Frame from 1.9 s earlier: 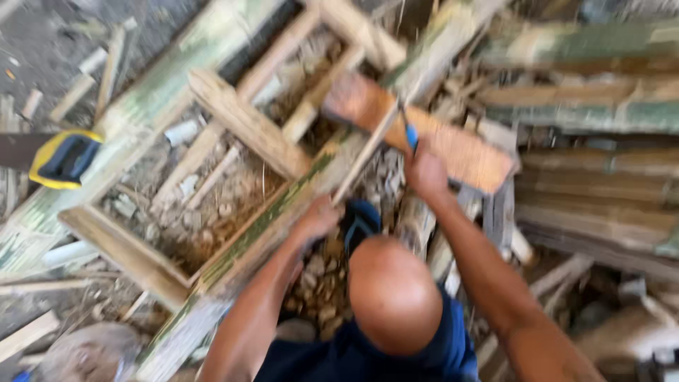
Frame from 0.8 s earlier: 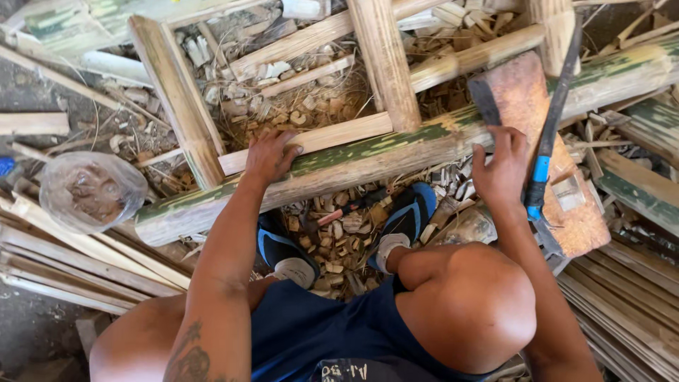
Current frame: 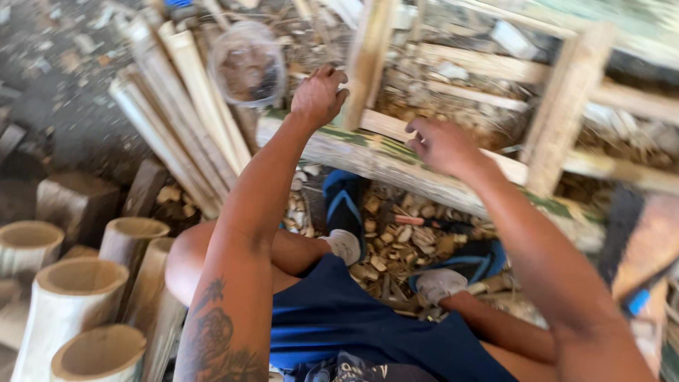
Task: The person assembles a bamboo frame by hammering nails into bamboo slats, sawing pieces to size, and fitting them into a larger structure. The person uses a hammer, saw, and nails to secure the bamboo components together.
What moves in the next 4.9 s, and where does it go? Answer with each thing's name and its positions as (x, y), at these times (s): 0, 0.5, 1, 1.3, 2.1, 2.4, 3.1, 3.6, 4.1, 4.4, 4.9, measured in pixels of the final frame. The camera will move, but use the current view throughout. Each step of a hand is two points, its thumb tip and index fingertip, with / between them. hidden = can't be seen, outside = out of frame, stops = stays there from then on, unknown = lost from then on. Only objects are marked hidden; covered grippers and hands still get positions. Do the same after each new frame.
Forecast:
white cup of nails: hidden (247, 223) (256, 241) (276, 175) (317, 95) stops
claw hammer: (414, 221) (414, 221) hidden hidden (400, 216) (412, 219) (559, 212) (538, 208) (539, 206) (544, 209) (542, 202)
left hand: (344, 95)/(340, 83) (281, 96)/(275, 91) (271, 214)/(274, 212) (272, 152)/(268, 151) (329, 97)/(329, 100) (320, 91)/(319, 93) (501, 169)/(504, 165) (512, 168)/(514, 163) (502, 171)/(517, 158) (460, 157)/(451, 134) (460, 158)/(443, 134)
right hand: (409, 145)/(410, 131) (336, 163)/(336, 157) (333, 170)/(330, 162) (358, 168)/(357, 161) (401, 224)/(404, 218) (399, 225)/(398, 211) (541, 232)/(546, 234) (533, 226)/(541, 223) (533, 225)/(540, 229) (538, 228)/(544, 230) (531, 219)/(538, 218)

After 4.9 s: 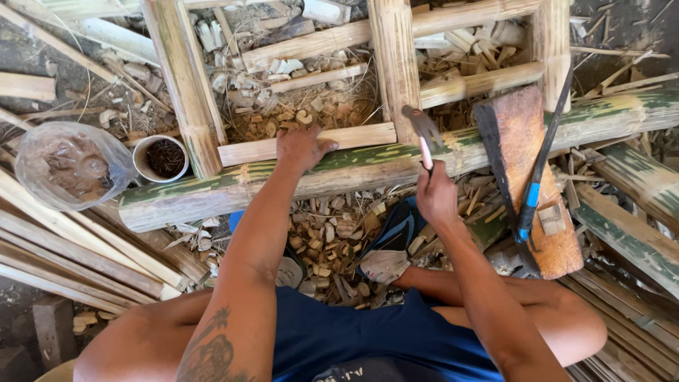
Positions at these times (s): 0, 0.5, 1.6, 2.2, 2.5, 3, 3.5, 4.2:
claw hammer: (425, 149) (418, 156) (292, 149) (271, 147) (274, 148) (274, 147) (274, 147) (243, 163)
left hand: (337, 144)/(315, 128) (337, 144)/(313, 127) (225, 143)/(221, 136) (185, 150)/(189, 152) (180, 149)/(186, 147) (184, 150)/(186, 149) (193, 143)/(189, 138) (225, 154)/(218, 151)
right hand: (421, 171)/(428, 166) (412, 173)/(418, 172) (301, 170)/(309, 166) (281, 167)/(289, 166) (282, 167)/(290, 166) (282, 165)/(291, 165) (282, 166)/(291, 166) (267, 186)/(253, 160)

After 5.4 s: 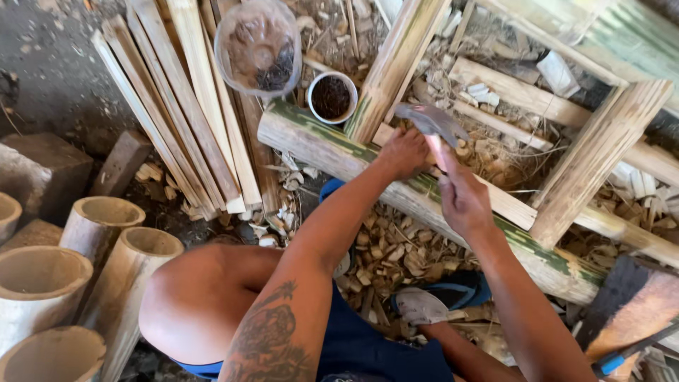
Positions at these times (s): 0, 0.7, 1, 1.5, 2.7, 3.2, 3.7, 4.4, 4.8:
claw hammer: (437, 149) (434, 164) (446, 148) (419, 144) (482, 209) (534, 263) (525, 247) (522, 244) (507, 244)
left hand: (428, 172)/(424, 152) (428, 177)/(424, 155) (428, 178)/(425, 157) (426, 176)/(423, 160) (440, 157)/(448, 156) (490, 211)/(494, 206) (491, 212)/(493, 205) (476, 201)/(474, 178) (479, 205)/(477, 176)
right hand: (439, 179)/(442, 151) (437, 175)/(435, 149) (438, 167)/(439, 142) (434, 175)/(429, 151) (466, 230)/(484, 213) (516, 294)/(543, 272) (512, 284)/(530, 256) (505, 274)/(534, 250) (495, 278)/(517, 254)

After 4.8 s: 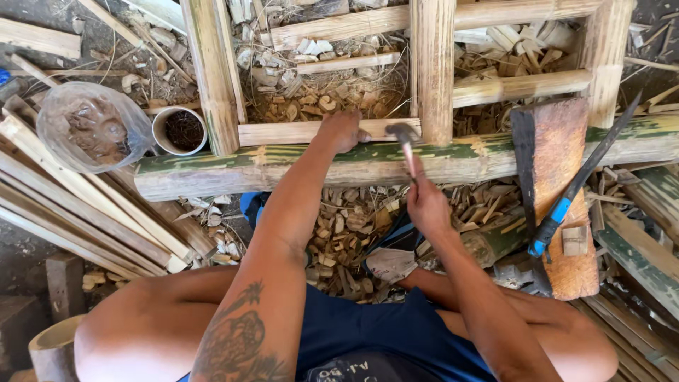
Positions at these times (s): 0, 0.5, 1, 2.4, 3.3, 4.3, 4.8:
flat bamboo slat: hidden hidden hidden (94, 178) (173, 49) (347, 106) (341, 109)
claw hammer: (408, 157) (424, 157) (409, 159) hidden hidden (355, 205) (355, 205)
left hand: (370, 137)/(359, 113) (370, 137)/(355, 113) (370, 140)/(358, 119) (121, 199)/(111, 209) (187, 111)/(146, 76) (372, 125)/(373, 90) (412, 121)/(403, 92)
right hand: (416, 192)/(421, 160) (420, 178)/(434, 158) (415, 188)/(419, 171) (170, 226)/(166, 221) (301, 147)/(296, 147) (444, 114)/(450, 104) (441, 112)/(444, 107)

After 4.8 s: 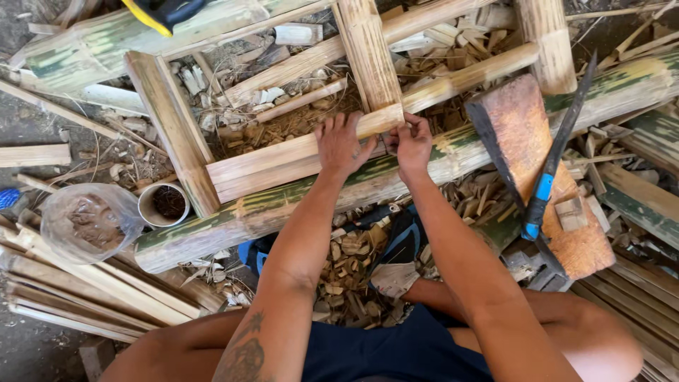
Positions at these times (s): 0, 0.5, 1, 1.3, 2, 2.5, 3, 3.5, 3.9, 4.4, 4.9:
machete with blue handle: (556, 154) (554, 151) (506, 123) (489, 117) (571, 113) (557, 114) (644, 125) (531, 143) (529, 133) (561, 117) (564, 124)
flat bamboo slat: (306, 145) (304, 146) (388, 124) (392, 129) (476, 159) (466, 186) (518, 167) (448, 205) (445, 197) (462, 183) (453, 192)
left hand: (374, 139)/(359, 114) (375, 135)/(357, 115) (485, 140)/(469, 108) (485, 146)/(472, 110) (433, 187)/(432, 173) (459, 201)/(452, 194) (462, 202)/(469, 179) (447, 207)/(450, 196) (445, 206)/(446, 196) (464, 194)/(443, 203) (452, 187)/(443, 196)
right hand: (401, 123)/(403, 116) (515, 199)/(555, 178) (495, 183)/(521, 165) (480, 181)/(499, 169) (525, 168)/(536, 168) (544, 164)/(563, 163) (585, 177)/(601, 181) (528, 180)/(545, 182) (518, 182)/(533, 182) (527, 173)/(543, 173) (528, 180)/(546, 180)

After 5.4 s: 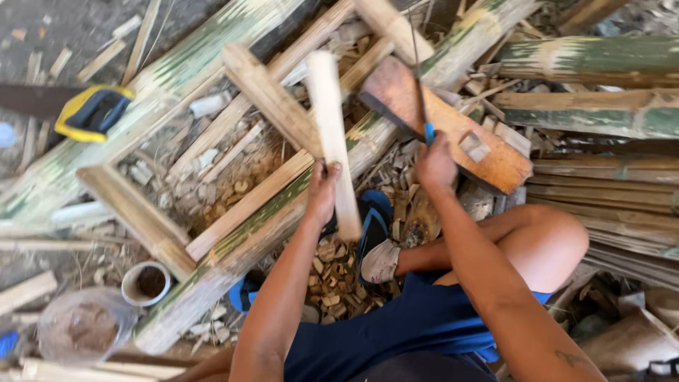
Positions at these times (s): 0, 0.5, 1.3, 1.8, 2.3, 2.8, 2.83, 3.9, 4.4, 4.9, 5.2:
machete with blue handle: (420, 93) (429, 105) stops
flat bamboo slat: (333, 146) (237, 198) (245, 191) (243, 192) (242, 191) (243, 190) (242, 191) (232, 193) stops
claw hammer: hidden (313, 245) (313, 245) (313, 245) (313, 245) (313, 245) (313, 245) (313, 245) (313, 249) (241, 249) (278, 159)
left hand: (338, 163)/(331, 151) (254, 188)/(253, 189) (237, 202)/(220, 191) (233, 203)/(221, 193) (233, 201)/(218, 192) (234, 201)/(221, 194) (233, 201)/(219, 193) (156, 270)/(158, 269) (164, 273)/(168, 272) (156, 260)/(152, 261) (224, 178)/(219, 175)
right hand: (421, 144)/(438, 132) (296, 171)/(278, 154) (304, 155)/(294, 135) (304, 153)/(296, 138) (304, 152)/(293, 138) (306, 153)/(297, 138) (306, 152)/(296, 137) (236, 250)/(234, 247) (327, 244)/(314, 239) (258, 254)/(249, 244) (299, 182)/(298, 164)

